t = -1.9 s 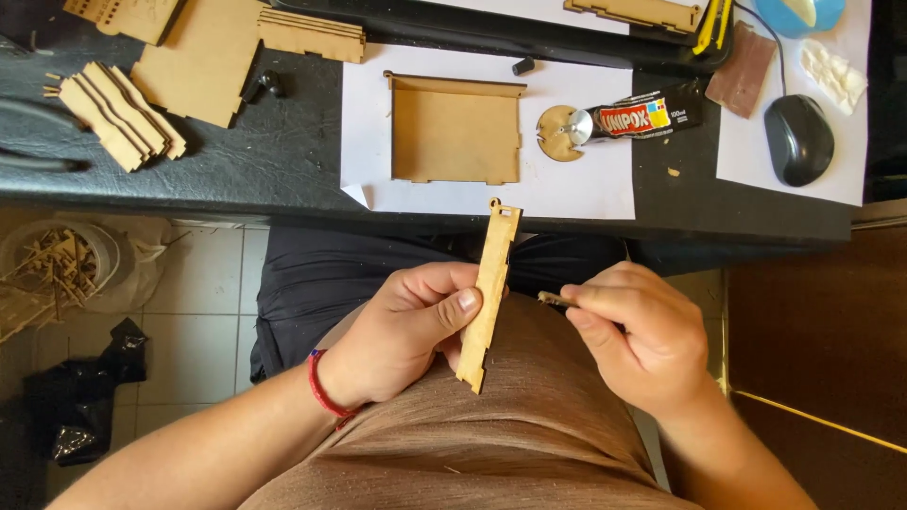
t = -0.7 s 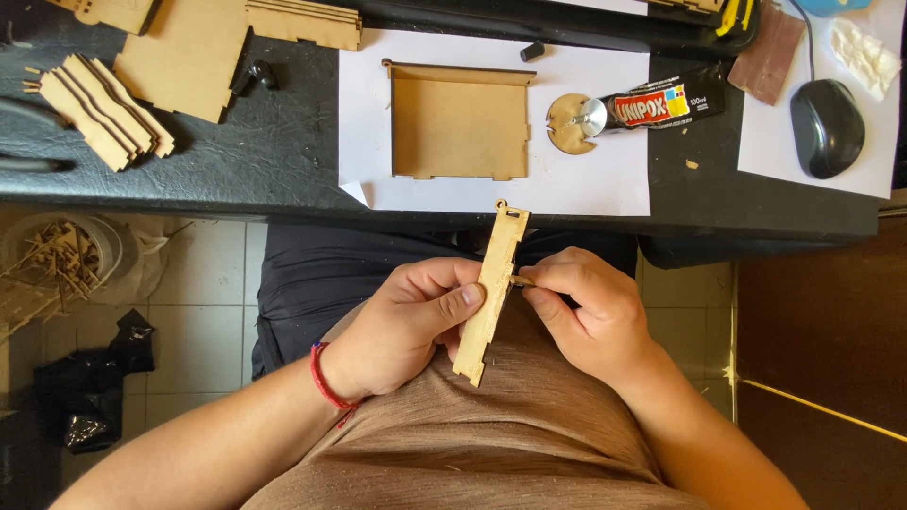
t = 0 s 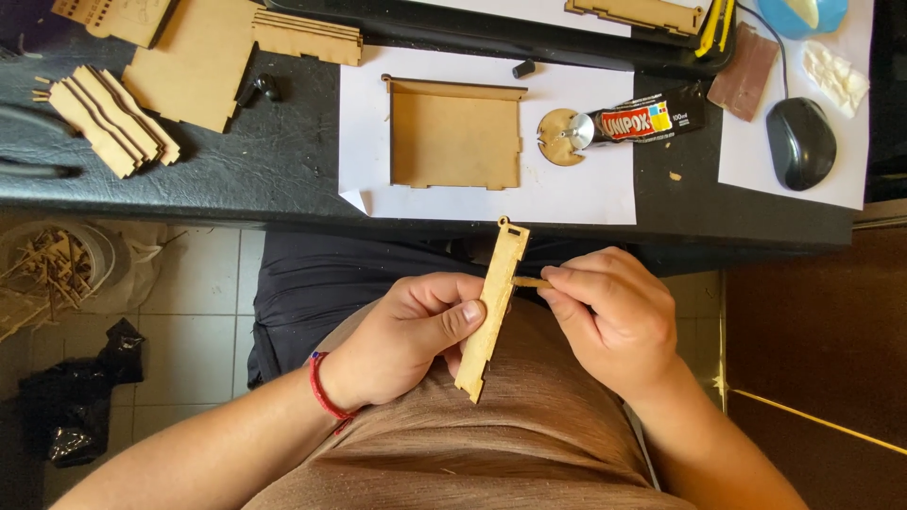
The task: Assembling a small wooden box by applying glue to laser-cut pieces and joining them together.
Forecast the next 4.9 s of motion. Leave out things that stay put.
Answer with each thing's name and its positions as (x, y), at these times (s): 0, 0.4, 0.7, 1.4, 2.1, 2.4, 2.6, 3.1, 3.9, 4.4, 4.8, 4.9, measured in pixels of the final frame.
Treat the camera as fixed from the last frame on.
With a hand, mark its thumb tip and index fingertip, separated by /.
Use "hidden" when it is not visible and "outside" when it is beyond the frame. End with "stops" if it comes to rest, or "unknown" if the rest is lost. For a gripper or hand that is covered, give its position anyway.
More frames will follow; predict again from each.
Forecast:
notched wooden side panel with ring tab: (492, 310) (493, 316) (479, 308) (463, 289) (463, 288) (467, 287) (470, 287) (468, 283) (475, 298) (478, 305) (479, 297) (478, 296)
thin wooden glue stick: (536, 282) (537, 284) (525, 273) (568, 156) (565, 156) (543, 185) (514, 223) (563, 214) (515, 266) (527, 254) (518, 272) (518, 271)
left hand: (484, 307)/(505, 316) (488, 313)/(504, 325) (471, 308)/(493, 322) (453, 291)/(475, 290) (454, 287)/(474, 288) (458, 285)/(476, 290) (462, 283)/(483, 287) (458, 282)/(478, 286) (468, 295)/(491, 304) (470, 301)/(493, 309) (469, 297)/(489, 305) (468, 295)/(484, 306)
right hand: (549, 280)/(541, 277) (563, 278)/(536, 283) (547, 272)/(539, 269) (582, 172)/(574, 189) (578, 182)/(572, 177) (560, 199)/(554, 200) (529, 224)/(519, 226) (592, 218)/(568, 228) (533, 259)/(522, 272) (544, 252)/(538, 262) (539, 264)/(527, 278) (538, 265)/(529, 279)

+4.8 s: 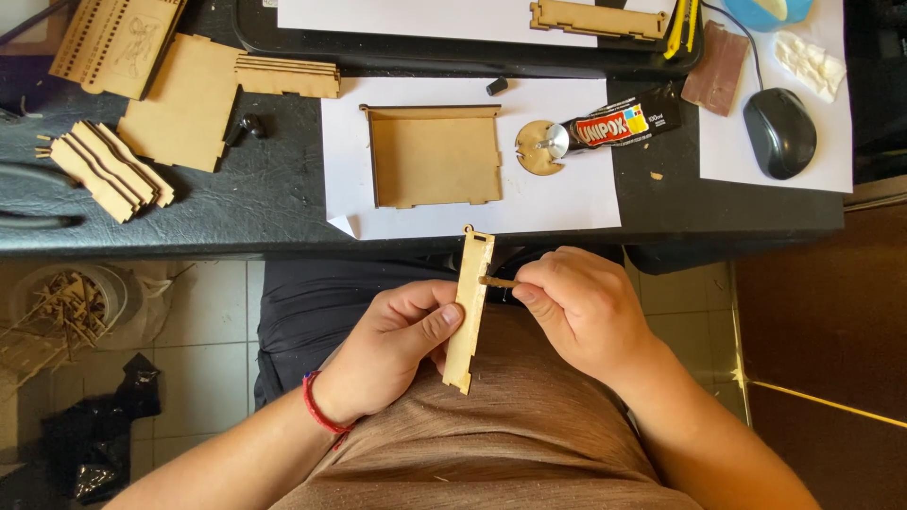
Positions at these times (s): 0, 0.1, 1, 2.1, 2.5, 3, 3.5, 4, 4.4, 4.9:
thin wooden glue stick: (503, 283) (503, 282) (493, 285) (526, 304) (508, 300) (513, 277) (504, 298) (497, 299) (500, 284) (490, 293)
left hand: (460, 311)/(480, 317) (458, 309)/(475, 318) (458, 308)/(476, 318) (460, 304)/(476, 308) (466, 316)/(484, 308) (476, 328)/(489, 314) (475, 334)/(490, 317) (475, 332)/(489, 318) (475, 327)/(486, 318) (472, 324)/(479, 315)
right hand: (522, 274)/(513, 288) (521, 275)/(515, 289) (497, 283)/(503, 291) (550, 303)/(539, 318) (520, 301)/(539, 305) (529, 276)/(549, 284) (514, 305)/(536, 302) (509, 306)/(536, 309) (513, 288)/(534, 294) (502, 292)/(508, 304)

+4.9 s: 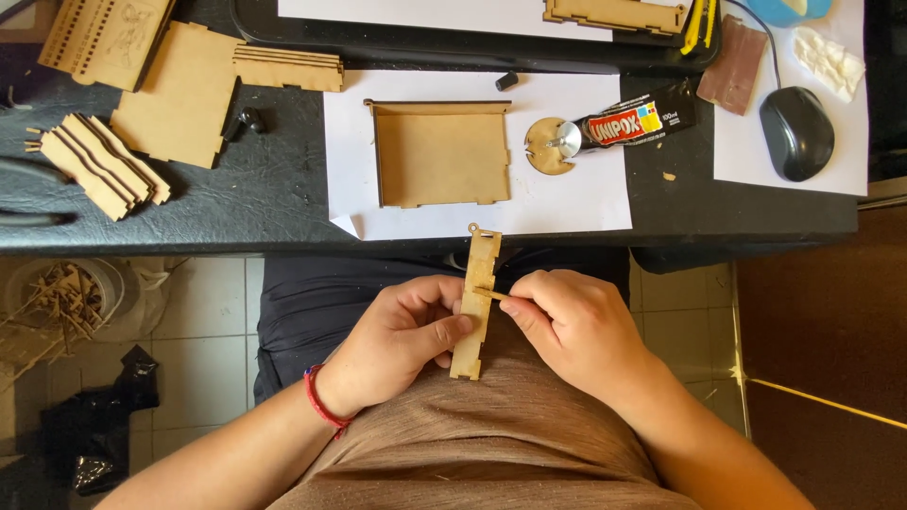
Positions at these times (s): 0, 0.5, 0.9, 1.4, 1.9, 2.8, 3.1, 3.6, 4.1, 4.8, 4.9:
thin wooden glue stick: (496, 295) (502, 289) (511, 293) (512, 306) (507, 319) (486, 338) (482, 339) (486, 355) (490, 345) (484, 340) (484, 336)
left hand: (478, 326)/(484, 317) (478, 329)/(487, 317) (480, 329)/(486, 323) (479, 329)/(487, 325) (475, 319)/(488, 324) (472, 317)/(482, 322) (472, 317)/(484, 321) (474, 313)/(484, 319) (474, 310)/(482, 320) (467, 306)/(476, 316) (462, 304)/(472, 313)
right hand: (509, 294)/(515, 305) (518, 285)/(520, 297) (527, 288)/(534, 306) (519, 312)/(538, 314) (515, 323)/(536, 329) (495, 334)/(510, 344) (493, 335)/(506, 347) (496, 349)/(518, 360) (501, 339)/(517, 353) (495, 333)/(505, 344) (495, 330)/(507, 341)

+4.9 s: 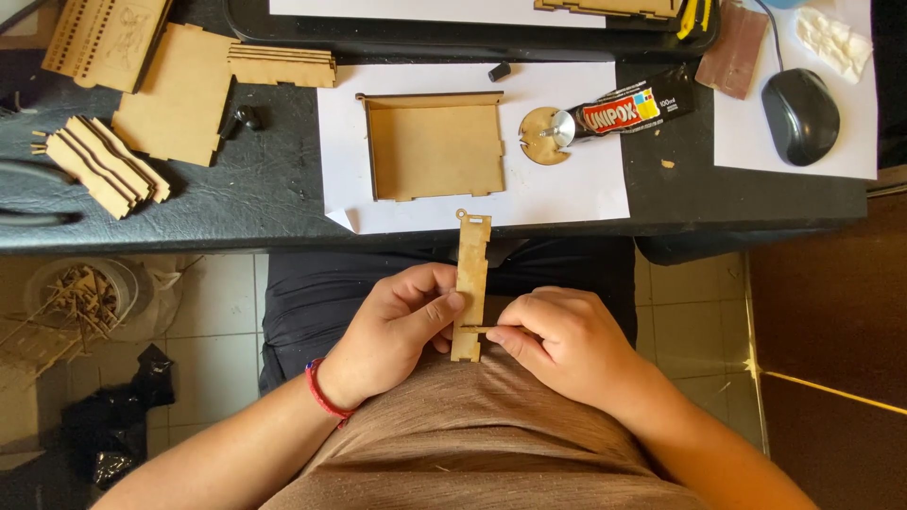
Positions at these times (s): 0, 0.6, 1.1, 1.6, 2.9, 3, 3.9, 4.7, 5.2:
notched wooden side panel with ring tab: (471, 288) (469, 288) (459, 279) (455, 274) (436, 272) (440, 272) (443, 219) (449, 211) (448, 208)
thin wooden glue stick: (480, 329) (500, 336) (499, 342) (506, 341) (582, 152) (577, 167) (601, 162) stops
left hand: (460, 298)/(471, 307) (459, 301)/(469, 305) (453, 290)/(464, 293) (449, 282)/(464, 286) (429, 284)/(437, 287) (431, 284)/(441, 291) (434, 235)/(456, 252) (406, 230)/(388, 177) (401, 217)/(390, 180)
right hand: (492, 323)/(505, 333) (512, 333)/(526, 348) (513, 339)/(528, 351) (517, 334)/(523, 336) (602, 148)/(591, 149) (596, 162)/(592, 168) (498, 214)/(494, 215) (510, 218)/(508, 220) (508, 213)/(509, 212)

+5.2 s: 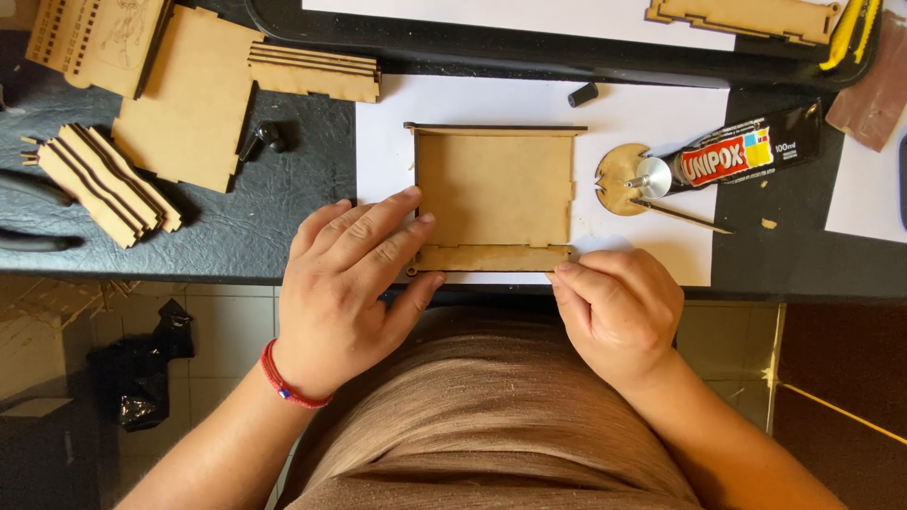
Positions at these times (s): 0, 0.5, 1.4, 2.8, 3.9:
notched wooden side panel with ring tab: (493, 258) (495, 255) (494, 242) (499, 322) (510, 242)
partly assembled wooden box: (493, 186) (493, 186) (496, 178) (497, 266) (507, 254)
left hand: (438, 268)/(430, 226) (469, 272)/(448, 221) (467, 241)/(454, 228) (440, 324)/(440, 286) (451, 249)/(468, 242)
right hand: (560, 263)/(563, 267) (565, 257)/(567, 260) (572, 247)/(564, 245) (568, 304)/(561, 267) (529, 249)/(498, 244)

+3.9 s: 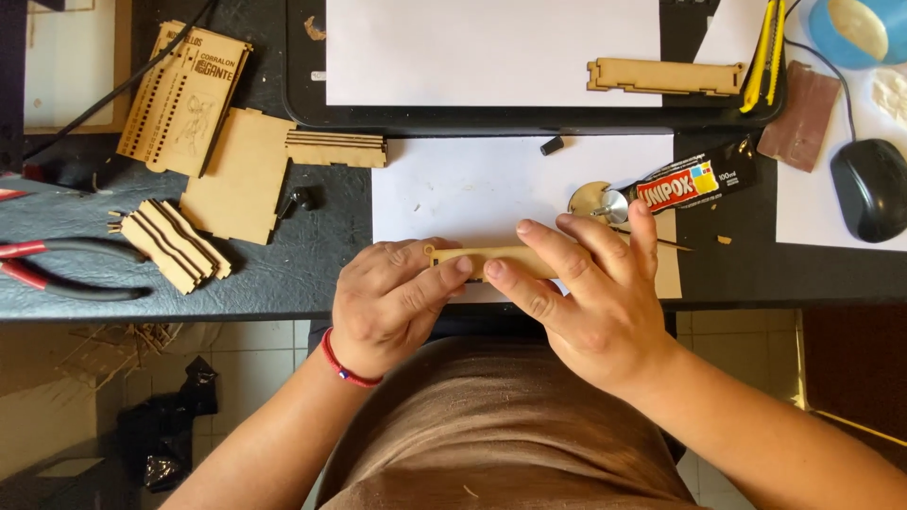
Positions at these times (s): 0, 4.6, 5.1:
notched wooden side panel with ring tab: (499, 264) (485, 283) (485, 283)
partly assembled wooden box: (496, 272) (473, 235) (473, 235)
left hand: (452, 273)/(464, 264) outside/(453, 362) (221, 293)/(110, 215)

